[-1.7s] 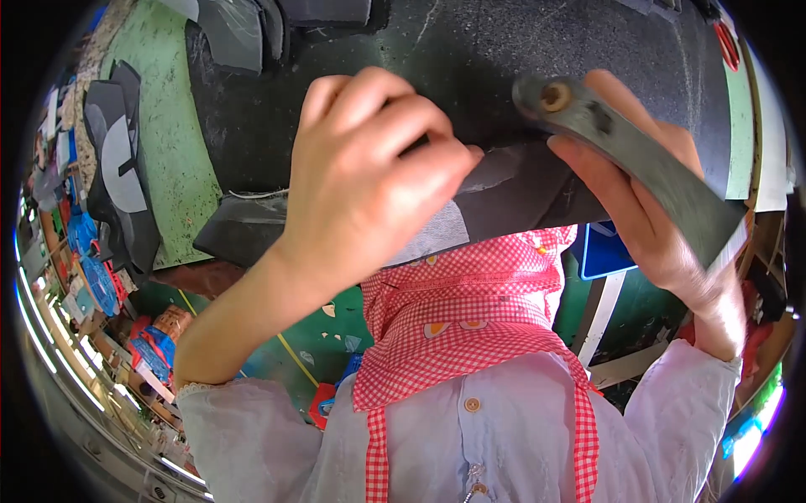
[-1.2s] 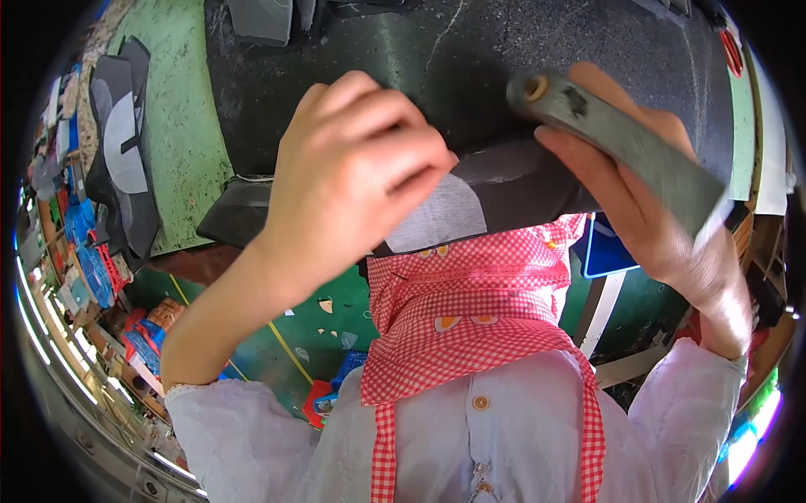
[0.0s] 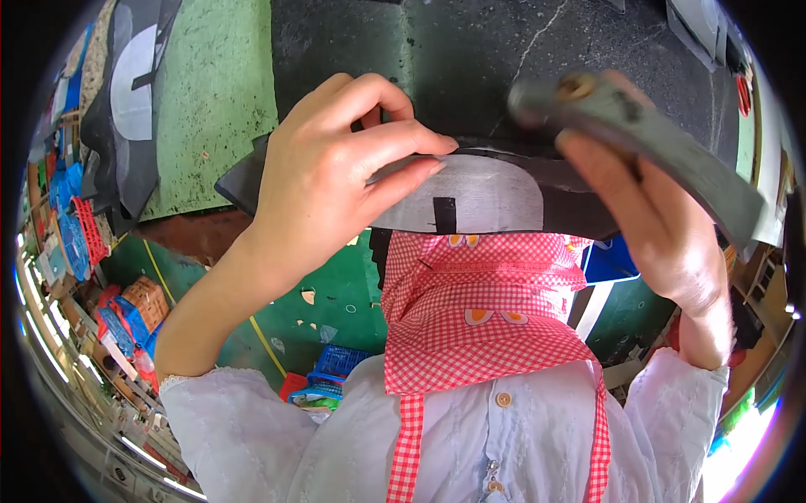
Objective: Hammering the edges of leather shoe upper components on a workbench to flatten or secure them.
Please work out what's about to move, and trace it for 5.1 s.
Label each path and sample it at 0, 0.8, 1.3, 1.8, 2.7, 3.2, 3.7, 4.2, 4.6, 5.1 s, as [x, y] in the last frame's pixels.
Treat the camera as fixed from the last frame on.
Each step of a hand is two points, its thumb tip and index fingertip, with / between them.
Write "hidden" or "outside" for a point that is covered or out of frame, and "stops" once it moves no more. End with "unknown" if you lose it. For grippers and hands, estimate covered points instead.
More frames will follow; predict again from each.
metal hammer with wooden handle: [630, 128] [590, 222] [616, 178] [576, 122] [471, 133] [628, 203] [590, 206] [602, 157] [577, 189] [595, 64]
black leather shoe upper with white patch: [447, 191] [454, 196] [462, 196] [456, 192] [441, 202] [584, 191] [587, 191] [571, 191] stops
left hand: [412, 164]/[434, 142] [460, 143]/[465, 119] [449, 164]/[462, 149] [383, 166]/[397, 150] [330, 164]/[334, 152] [489, 164]/[504, 142] [444, 156]/[465, 135] [422, 161]/[439, 143] [421, 168]/[433, 154] [579, 255]/[628, 234]
right hand: [551, 167]/[530, 122] [548, 234]/[548, 202] [556, 181]/[545, 139] [494, 158]/[486, 109] [431, 163]/[421, 135] [594, 210]/[584, 154] [559, 199]/[547, 166] [530, 203]/[539, 160] [515, 191]/[517, 157] [549, 110]/[530, 75]

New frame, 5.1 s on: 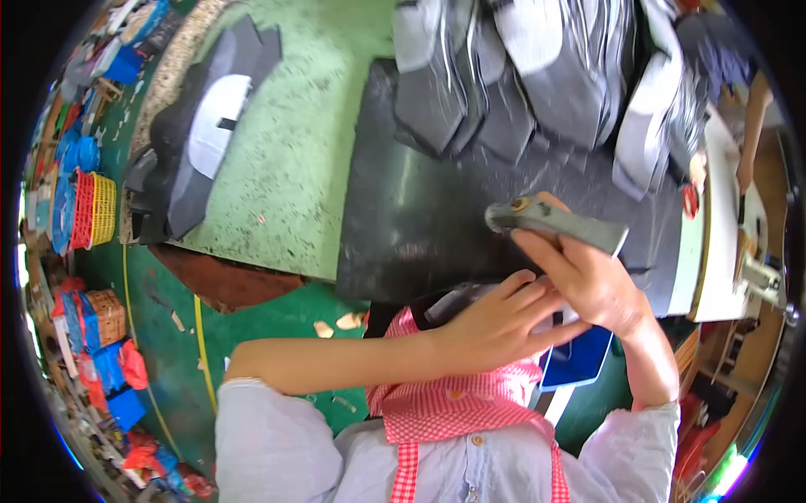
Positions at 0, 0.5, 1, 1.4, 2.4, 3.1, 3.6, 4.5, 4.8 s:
metal hammer with wooden handle: [554, 220] [680, 84] outside [624, 61] [649, 71] [690, 210] [634, 302] [600, 318] [629, 288]
black leather shoe upper with white patch: [535, 302] [191, 134] stops
black leather shoe upper with white patch: hidden hidden hidden [523, 255] [607, 336] [480, 284] [480, 284] [459, 300] [457, 298]
black leather shoe upper with white patch: hidden hidden hidden hidden [576, 136] [523, 163] [555, 184] [484, 157] [484, 157]
left hand: [537, 343]/[572, 326] [174, 166]/[190, 131] outside [470, 233]/[465, 205] [573, 406]/[595, 399] [510, 251]/[532, 214] [521, 189]/[567, 180] [535, 268]/[551, 253] [530, 267]/[546, 256]
right hand: [523, 248]/[515, 227] [642, 80]/[627, 66] outside outside [588, 92]/[602, 86] [669, 227]/[655, 218] [589, 311]/[612, 291] [577, 324]/[587, 305] [599, 294]/[602, 275]

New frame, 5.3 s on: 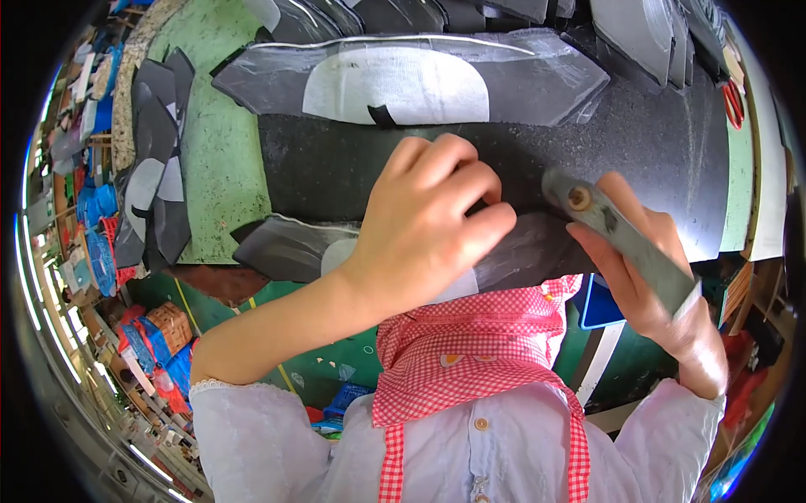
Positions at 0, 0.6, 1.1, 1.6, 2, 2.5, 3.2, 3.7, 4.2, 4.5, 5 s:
metal hammer with wooden handle: [615, 229] [581, 257] [561, 249] [611, 271] [627, 244] [582, 246] [558, 221] [487, 273] [456, 258] [444, 206] [574, 249]
black leather shoe upper with white patch: [403, 258] [411, 265] [402, 267] [470, 253] [463, 249] [466, 255] [469, 254] [449, 260] [450, 264] [453, 258] [546, 230]
left hand: [493, 227]/[504, 215] [449, 240]/[463, 227] [403, 243]/[410, 234] [476, 225]/[491, 195] [458, 225]/[480, 212] [446, 231]/[461, 212] [398, 231]/[420, 211] [374, 227]/[388, 210] [345, 216]/[354, 202] [342, 213]/[340, 204] [438, 224]/[450, 207]
right hand: [576, 250]/[588, 221] [533, 252]/[539, 232] [503, 259]/[502, 238] [580, 271]/[577, 229] [589, 260]/[583, 217] [537, 256]/[529, 220] [504, 241]/[513, 216] [460, 251]/[469, 225] [424, 244]/[420, 224] [410, 231]/[413, 216] [537, 259]/[526, 205]

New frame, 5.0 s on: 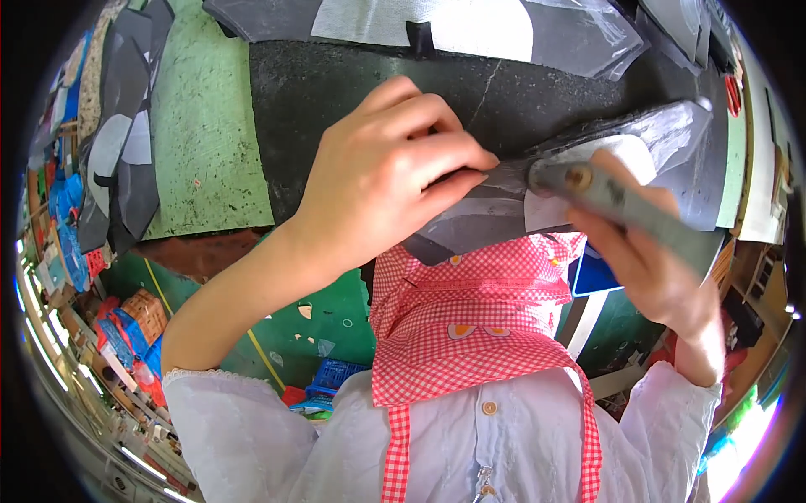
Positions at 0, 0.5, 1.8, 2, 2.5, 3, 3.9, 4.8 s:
metal hammer with wooden handle: [620, 201] [572, 216] [620, 81] outside [542, 1] [675, 159] [642, 203] [569, 255]
black leather shoe upper with white patch: [573, 186] [576, 195] [571, 194] [589, 193] [95, 134] [110, 140] stops
black leather shoe upper with white patch: [426, 23] [426, 23] [426, 23] [426, 23] [422, 21] [410, 200] [414, 219] [418, 227]
left hand: [459, 175]/[478, 155] [424, 174]/[445, 151] [477, 245]/[502, 220] [580, 207]/[624, 175] [140, 115]/[120, 62] [419, 170]/[442, 108] [502, 184]/[536, 164] [433, 198]/[453, 167]
right hand: [581, 211]/[570, 154] [542, 192]/[525, 158] [542, 119]/[525, 75] [570, 13]/[573, 7] [551, 9]/outside [628, 172]/[648, 154] [597, 211]/[607, 183] [551, 220]/[544, 190]

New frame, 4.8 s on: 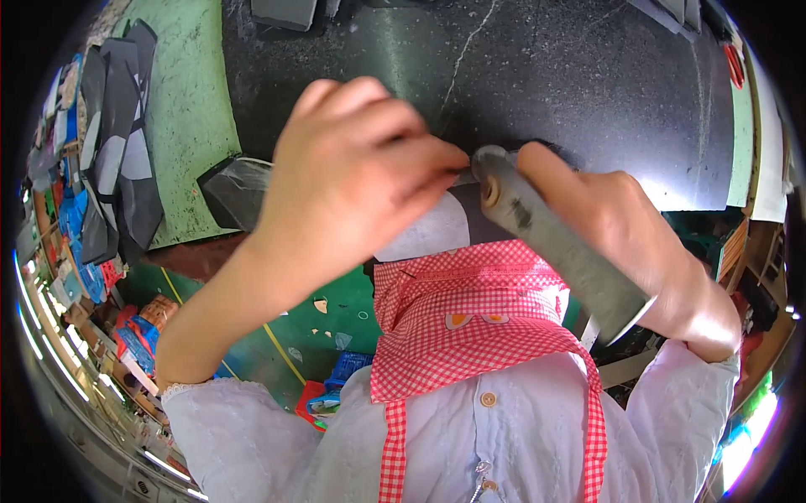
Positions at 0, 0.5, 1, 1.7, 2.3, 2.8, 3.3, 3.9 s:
metal hammer with wooden handle: [554, 239] [530, 240] [649, 196] [605, 198] [564, 141] [488, 174] [627, 174] [575, 157]
black leather shoe upper with white patch: [403, 220] [402, 222] [485, 193] [470, 199] [459, 206] [434, 219] [553, 175] [560, 179]
left hand: [410, 190]/[425, 157] [384, 192]/[393, 179] [482, 155]/[497, 119] [433, 169]/[453, 147] [384, 190]/[395, 170] [335, 189]/[340, 175] [466, 168]/[469, 149] [404, 170]/[415, 150]
right hand: [532, 203]/[522, 172] [489, 211]/[479, 180] [606, 214]/[599, 175] [553, 210]/[555, 177] [507, 190]/[501, 154] [444, 194]/[435, 164] [584, 190]/[566, 124] [517, 179]/[508, 146]

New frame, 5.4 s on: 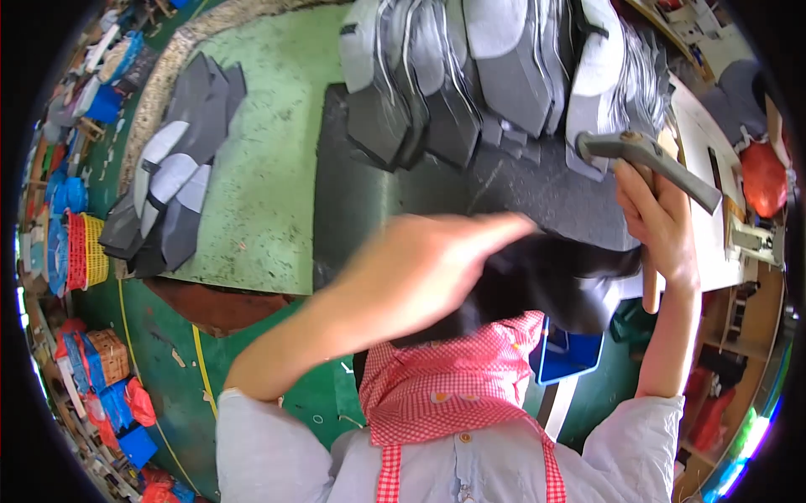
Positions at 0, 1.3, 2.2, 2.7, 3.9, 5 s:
metal hammer with wooden handle: [649, 157] [589, 56] [565, 155] [600, 277] [559, 301] [591, 278]
black leather shoe upper with white patch: [510, 283] [162, 139] stops
black leather shoe upper with white patch: hidden [492, 191] [424, 277] [413, 291] [411, 296] [441, 274]
black leather shoe upper with white patch: hidden hidden [466, 181] [455, 168] stops
black leather shoe upper with white patch: hidden hidden [467, 132] [496, 130] stops
left hand: [462, 248]/[490, 214] [431, 216]/[432, 143] [427, 284]/[394, 261] [474, 285]/[496, 263] [466, 279]/[479, 267] [495, 264]/[480, 250]
right hand: [616, 167]/[607, 155] [549, 61]/[538, 54] [547, 161]/[547, 152] [567, 285]/[571, 257] [527, 294]/[529, 274] [587, 283]/[593, 266]

